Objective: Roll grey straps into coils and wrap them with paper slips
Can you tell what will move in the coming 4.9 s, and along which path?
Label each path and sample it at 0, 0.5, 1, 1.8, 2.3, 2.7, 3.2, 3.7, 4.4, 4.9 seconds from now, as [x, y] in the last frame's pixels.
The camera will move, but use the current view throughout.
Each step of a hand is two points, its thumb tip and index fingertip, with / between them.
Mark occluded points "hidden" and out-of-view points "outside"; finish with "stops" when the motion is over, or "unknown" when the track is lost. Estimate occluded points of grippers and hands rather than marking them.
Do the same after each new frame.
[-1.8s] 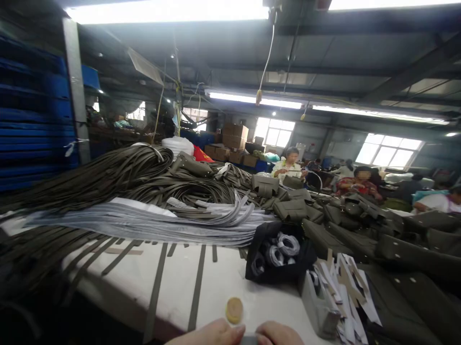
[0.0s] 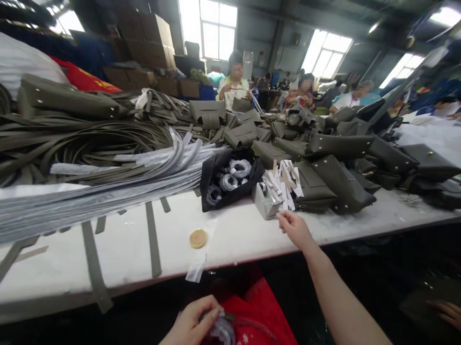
grey strap: [222, 331] [224, 326] [226, 322] [218, 344] outside [219, 343] [218, 336] stops
paper slip: hidden [278, 191] [255, 215] [238, 231] stops
right hand: [277, 217]/[275, 222] [278, 198]/[277, 201] [268, 221]/[266, 222] [247, 234]/[247, 238] stops

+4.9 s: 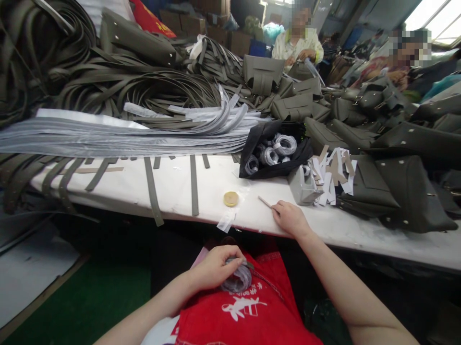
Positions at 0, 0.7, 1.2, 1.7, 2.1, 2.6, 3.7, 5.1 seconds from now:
grey strap: [238, 278] [238, 279] [242, 264] [245, 247] [248, 233] [250, 232] [259, 223] hidden
paper slip: [266, 203] [263, 204] [265, 207] [257, 202] [245, 199] [247, 200] [267, 209] [282, 257]
paper slip: hidden hidden hidden hidden hidden hidden [272, 222] [277, 201]
left hand: [242, 260]/[243, 267] [246, 258]/[247, 266] [253, 264]/[253, 264] unknown
right hand: [273, 211]/[272, 211] [275, 211]/[272, 211] [281, 214]/[274, 213] [266, 210]/[266, 211] [281, 237]/[260, 222] [282, 231]/[260, 216] [284, 216]/[277, 215] [285, 260]/[278, 269]

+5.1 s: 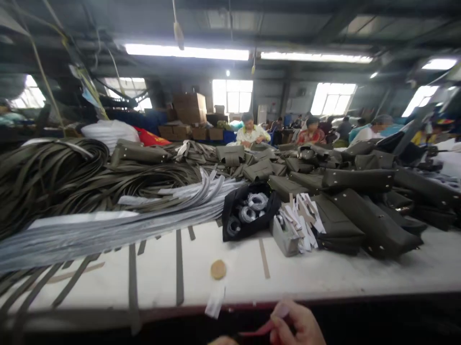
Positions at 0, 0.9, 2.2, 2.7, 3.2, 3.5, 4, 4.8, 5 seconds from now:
grey strap: hidden outside outside outside outside [244, 325] [262, 312] [254, 279] [249, 279]
paper slip: [272, 320] outside outside outside [237, 336] [247, 306] [256, 308] [255, 277] [251, 276]
left hand: [247, 317]/[245, 334] outside outside outside/[243, 342] [243, 343]/[246, 332] [248, 307]/[252, 300] [259, 309]/[259, 300] [258, 281]/[257, 266] [252, 283]/[252, 268]
right hand: [273, 322]/[273, 342] outside [247, 339]/outside outside outside/[239, 335] [265, 323]/[247, 308] [293, 226]/[292, 233] [262, 277]/[262, 294] [254, 278]/[257, 295]

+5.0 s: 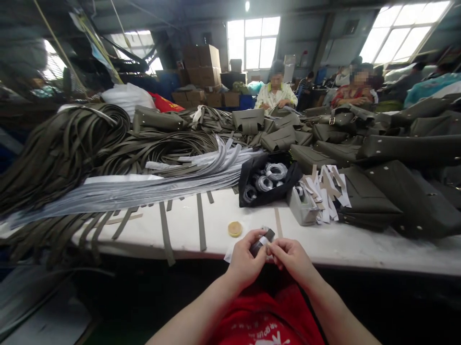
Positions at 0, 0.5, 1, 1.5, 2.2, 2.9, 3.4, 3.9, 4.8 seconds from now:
grey strap: [262, 243] [255, 240] [255, 241] [274, 193] [274, 167] hidden hidden hidden hidden
grey strap: hidden hidden hidden hidden hidden [196, 190] [179, 262] [166, 286] [232, 286]
paper slip: [264, 241] [253, 239] [254, 244] [276, 195] hidden hidden hidden hidden hidden
left hand: [265, 247]/[266, 235] [257, 239]/[257, 231] [252, 244]/[255, 235] [249, 188]/[251, 182] [257, 164]/[267, 152] [205, 186]/[201, 185] [170, 246]/[175, 247] [151, 276]/[151, 281] [190, 293]/[179, 319]
right hand: [268, 244]/[270, 257] [258, 250]/[258, 259] [251, 247]/[247, 248] [267, 203]/[271, 200] [257, 174]/[257, 167] [249, 191]/[250, 189] [205, 238]/[206, 255] [221, 296]/[215, 265] [267, 290]/[256, 276]

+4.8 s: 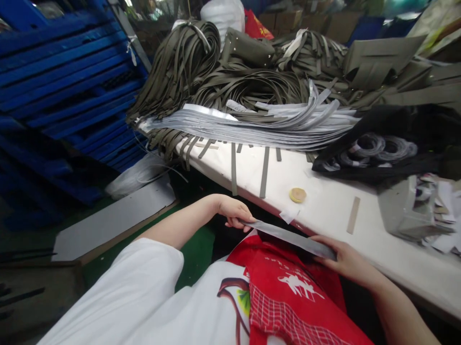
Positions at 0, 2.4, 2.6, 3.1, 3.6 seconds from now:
grey strap: [288, 237] [291, 199] [321, 208] [297, 166] [302, 204]
left hand: [256, 221]/[244, 232] [295, 204]/[290, 193] [300, 203]/[285, 212] [290, 147]/[308, 176] [306, 192]/[295, 217]

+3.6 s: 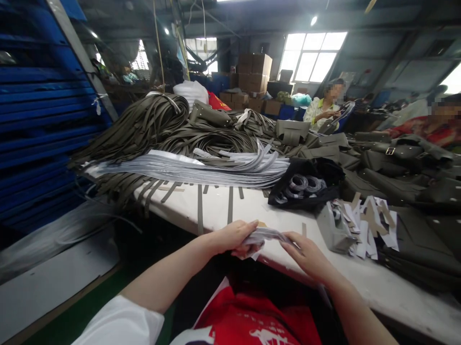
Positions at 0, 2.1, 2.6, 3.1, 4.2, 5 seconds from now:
grey strap: [261, 236] [273, 239] [272, 265] [271, 290] [265, 303] [267, 314]
paper slip: [304, 230] [304, 230] [304, 230] [304, 230] [285, 293] [279, 297]
left hand: [260, 224]/[257, 250] [270, 228]/[276, 234] [277, 256]/[280, 247] [273, 283]/[273, 292] [275, 279]/[276, 293] [276, 297]/[277, 304]
right hand: [284, 242]/[280, 240] [277, 239]/[271, 237] [274, 263]/[270, 261] [291, 257]/[289, 259] [294, 305]/[304, 319] [277, 289]/[279, 297]

